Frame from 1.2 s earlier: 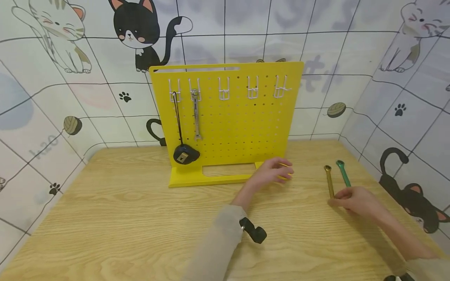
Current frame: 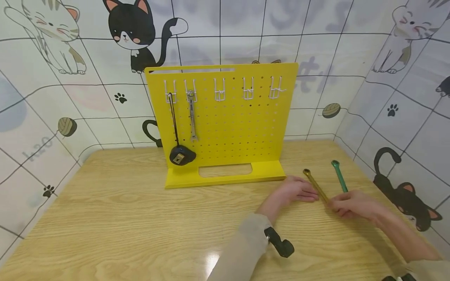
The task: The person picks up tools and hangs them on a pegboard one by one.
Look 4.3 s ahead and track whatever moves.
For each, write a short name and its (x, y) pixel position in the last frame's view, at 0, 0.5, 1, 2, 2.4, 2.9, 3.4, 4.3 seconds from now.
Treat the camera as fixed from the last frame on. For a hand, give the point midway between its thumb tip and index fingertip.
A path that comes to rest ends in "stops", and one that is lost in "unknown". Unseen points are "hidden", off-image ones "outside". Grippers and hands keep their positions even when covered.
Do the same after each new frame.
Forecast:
gold wrench: (319, 189) (317, 188) (315, 182) (295, 174) (285, 170) (267, 166) (249, 158) (231, 139)
left hand: (318, 188) (322, 191) (321, 178) (302, 172) (292, 169) (274, 164) (256, 157) (239, 139)
right hand: (333, 204) (328, 209) (323, 209) (307, 199) (297, 195) (278, 190) (258, 183) (241, 167)

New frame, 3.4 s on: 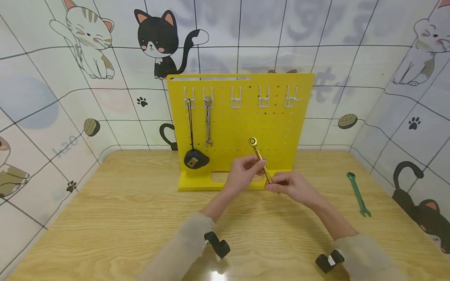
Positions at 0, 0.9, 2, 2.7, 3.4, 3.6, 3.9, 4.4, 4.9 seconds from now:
gold wrench: (263, 164) (246, 144) (240, 123) (236, 121) stops
left hand: (270, 164) (253, 145) (245, 123) (241, 121) (240, 121) (239, 123) (236, 128) (233, 131) (231, 138)
right hand: (271, 189) (254, 172) (243, 152) (235, 146) (239, 142) (241, 142) stops

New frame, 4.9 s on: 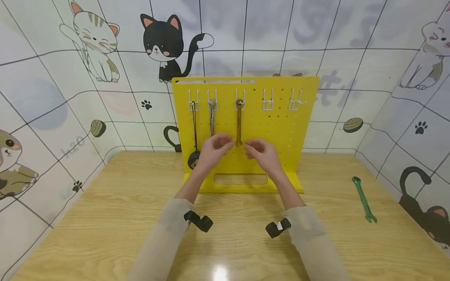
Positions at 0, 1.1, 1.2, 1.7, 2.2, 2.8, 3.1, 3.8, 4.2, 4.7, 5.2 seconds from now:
green wrench: (364, 199) (364, 199) (364, 199) (364, 199) (364, 199) (364, 199) (364, 199) (364, 199) (362, 199) (360, 202) (346, 204)
left hand: (236, 141) (246, 155) (247, 156) (255, 161) (263, 166) (279, 174) (285, 177) (301, 183) (315, 188) (325, 194) (337, 200)
right hand: (248, 144) (271, 158) (274, 159) (297, 163) (320, 171) (347, 185) (357, 190) (373, 210) (370, 215) (367, 216) (350, 220)

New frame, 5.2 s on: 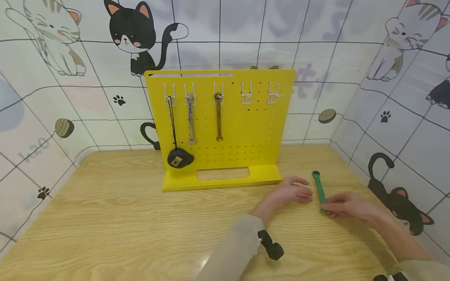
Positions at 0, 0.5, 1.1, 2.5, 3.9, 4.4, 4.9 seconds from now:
green wrench: (321, 193) (316, 195) (311, 184) (282, 169) (254, 141) (250, 129) (250, 124)
left hand: (314, 188) (319, 193) (318, 184) (288, 168) (260, 143) (256, 131) (255, 125)
right hand: (326, 207) (325, 211) (320, 211) (289, 194) (256, 167) (250, 154) (248, 147)

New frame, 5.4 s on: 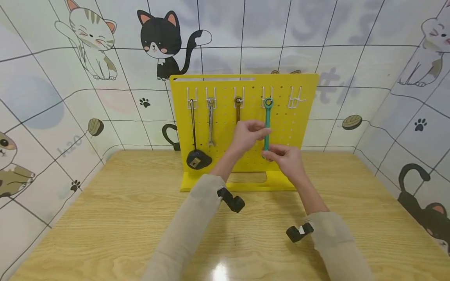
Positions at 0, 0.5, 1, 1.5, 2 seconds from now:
left hand: (272, 128) (270, 127) (269, 125) (266, 129) (265, 133)

